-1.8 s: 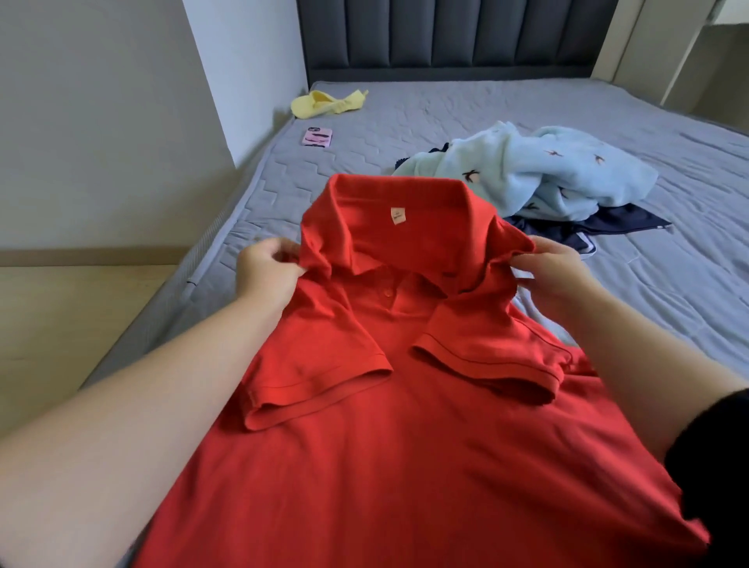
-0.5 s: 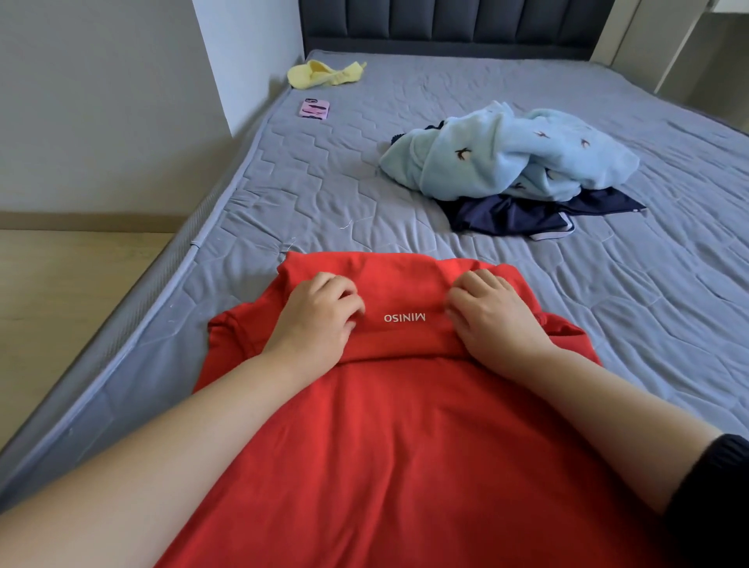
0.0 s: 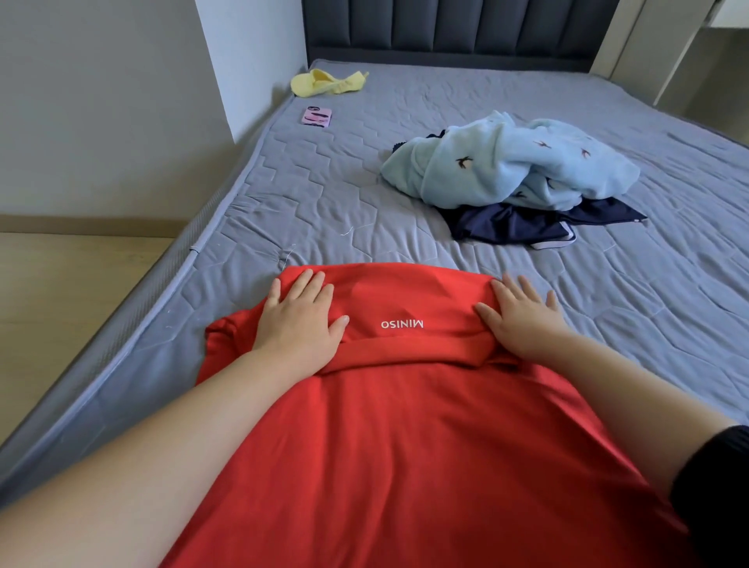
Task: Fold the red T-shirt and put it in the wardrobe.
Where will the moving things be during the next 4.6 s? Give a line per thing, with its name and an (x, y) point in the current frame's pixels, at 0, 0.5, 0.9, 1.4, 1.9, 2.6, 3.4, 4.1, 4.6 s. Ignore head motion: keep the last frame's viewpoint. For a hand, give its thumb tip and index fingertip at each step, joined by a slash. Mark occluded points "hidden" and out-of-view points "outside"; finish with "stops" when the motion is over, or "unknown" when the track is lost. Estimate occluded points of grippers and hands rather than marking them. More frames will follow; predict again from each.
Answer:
red polo T-shirt: (404, 410) (402, 407) (400, 331) (405, 388) (402, 403) (389, 398) (405, 393) (412, 402) (394, 398)
left hand: (343, 312)/(328, 274) (324, 306)/(323, 288) (296, 157)/(305, 147) (277, 337)/(310, 291) (292, 481)/(353, 427) (284, 332)/(273, 305) (373, 308)/(368, 270) (420, 363)/(407, 317) (463, 393)/(442, 342)
right hand: (475, 301)/(492, 273) (450, 311)/(462, 296) (503, 155)/(494, 141) (522, 308)/(528, 301) (547, 431)/(548, 432) (472, 317)/(478, 309) (558, 304)/(555, 322) (542, 350)/(539, 359) (538, 331)/(526, 330)

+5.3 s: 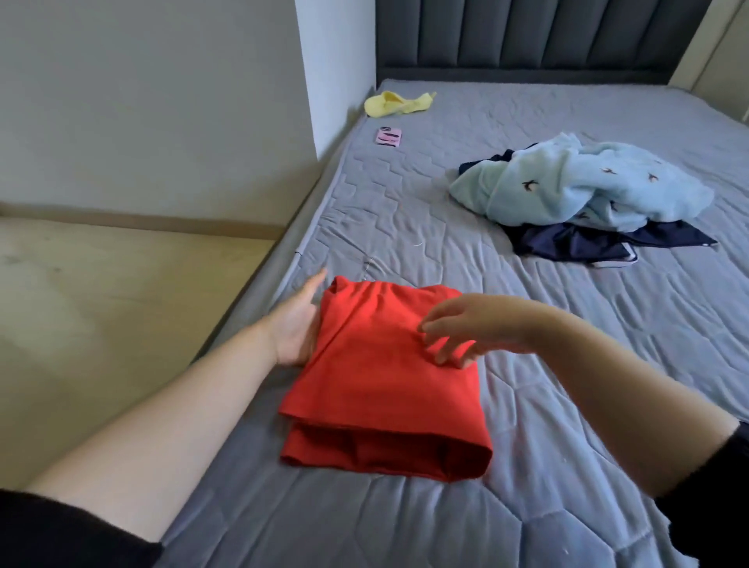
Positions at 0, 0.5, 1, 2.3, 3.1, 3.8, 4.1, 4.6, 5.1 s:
red polo T-shirt: (390, 377) (387, 381) (395, 381) (417, 299) (422, 303) (442, 348) (434, 350) (432, 351) (447, 347)
left hand: (331, 274)/(366, 320) (326, 344)/(337, 339) (331, 308)/(336, 310) (359, 330)/(375, 310) (375, 309)/(343, 287) (361, 273)/(359, 308) (357, 302)/(360, 314) (412, 296)/(417, 276) (408, 323)/(403, 294)
right hand: (422, 330)/(419, 337) (414, 337)/(414, 345) (446, 294)/(451, 309) (445, 322)/(422, 288) (464, 299)/(484, 292) (474, 283)/(482, 258) (424, 311)/(436, 287) (434, 311)/(435, 288) (472, 303)/(481, 320)

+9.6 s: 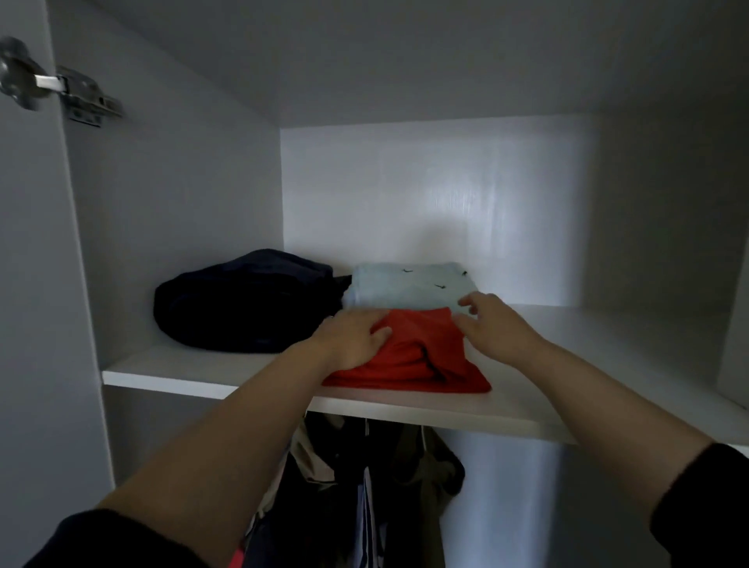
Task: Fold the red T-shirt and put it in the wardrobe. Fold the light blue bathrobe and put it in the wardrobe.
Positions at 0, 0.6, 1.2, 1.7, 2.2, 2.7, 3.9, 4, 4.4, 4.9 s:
red polo T-shirt: (410, 351) (379, 335) (347, 350) hidden hidden hidden hidden hidden hidden hidden
left hand: (389, 327)/(389, 309) (375, 330)/(375, 327) (539, 452)/(546, 382) unknown
right hand: (449, 311)/(459, 300) (408, 339)/(411, 327) (703, 517)/(720, 488) unknown

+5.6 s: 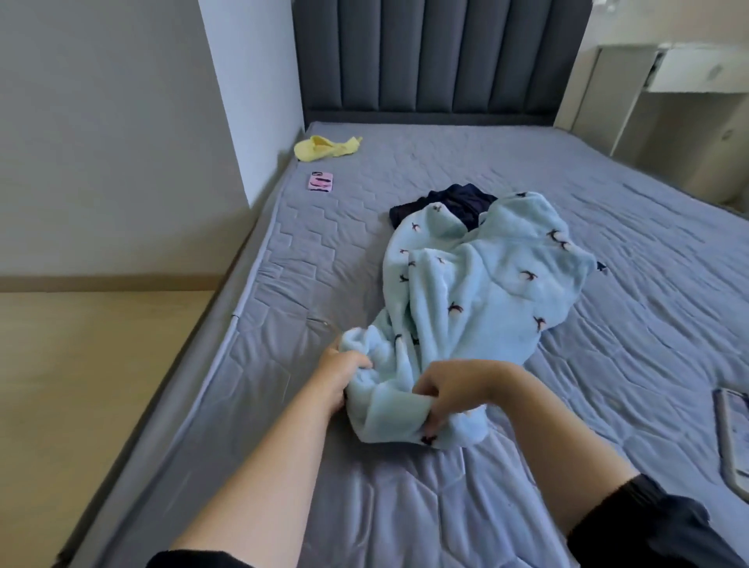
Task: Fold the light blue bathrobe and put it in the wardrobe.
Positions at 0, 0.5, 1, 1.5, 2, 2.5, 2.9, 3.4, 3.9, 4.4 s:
light blue fleece bathrobe: (468, 310) (467, 323) (428, 332) (432, 362) (390, 376) (402, 378) (404, 379) (408, 388) (405, 380) (417, 170)
left hand: (370, 366)/(366, 333) (367, 384)/(377, 369) (321, 304)/(313, 288) (404, 369)/(436, 337) (288, 267)/(308, 268) (376, 323)/(392, 315) (350, 303)/(356, 282) (402, 295)/(379, 299) (370, 266)/(363, 303) outside
right hand: (424, 427)/(418, 420) (441, 369)/(455, 332) (429, 357)/(433, 361) (488, 341)/(528, 338) (444, 342)/(402, 327) (453, 289)/(441, 264) (416, 298)/(412, 298) unknown

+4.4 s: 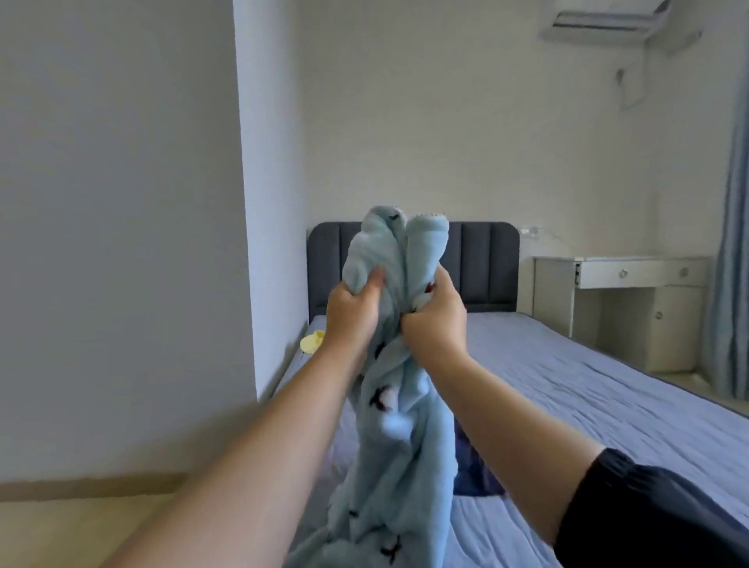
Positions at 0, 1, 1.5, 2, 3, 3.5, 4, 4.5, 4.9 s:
light blue fleece bathrobe: (396, 398) (393, 189) (385, 456) (396, 524) outside outside outside outside outside
left hand: (381, 268)/(384, 276) outside/(290, 14) (307, 325)/(312, 329) (357, 426)/(343, 383) (179, 517)/(168, 478) outside outside (286, 560)/(285, 505) outside
right hand: (416, 319)/(408, 276) outside (446, 323)/(457, 331) (389, 399)/(401, 369) outside/(374, 556) outside/(372, 558) outside/(369, 559) (439, 547)/(450, 559) (521, 550)/(532, 507)

